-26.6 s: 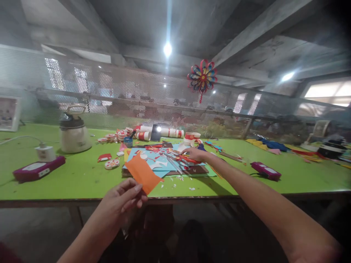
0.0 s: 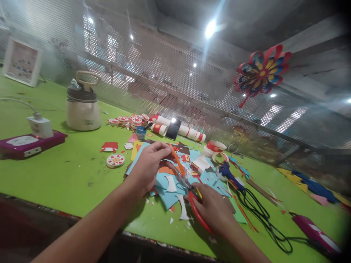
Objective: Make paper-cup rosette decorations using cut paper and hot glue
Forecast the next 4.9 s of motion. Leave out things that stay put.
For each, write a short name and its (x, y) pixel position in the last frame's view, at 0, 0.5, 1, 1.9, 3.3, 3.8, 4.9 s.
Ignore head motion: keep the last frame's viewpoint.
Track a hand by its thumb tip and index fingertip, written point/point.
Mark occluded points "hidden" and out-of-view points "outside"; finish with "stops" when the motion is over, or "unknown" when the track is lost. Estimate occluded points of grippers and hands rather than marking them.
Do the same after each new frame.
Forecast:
red-handled scissors: (190, 192) (190, 198) (194, 209) stops
narrow orange paper strip: (177, 160) (180, 163) (189, 170) (192, 176) hidden hidden (190, 190)
left hand: (175, 149)/(172, 153) (178, 151)/(174, 156) (189, 158)/(185, 162) (190, 160)/(190, 166) (191, 179)/(189, 180) (188, 180)/(188, 182) (199, 200)/(186, 198)
right hand: (191, 194)/(191, 188) (195, 185)/(192, 185) (192, 176)/(185, 184) (195, 188)/(187, 194) (193, 176)/(193, 184) (191, 179)/(191, 182) (196, 173)/(198, 179)

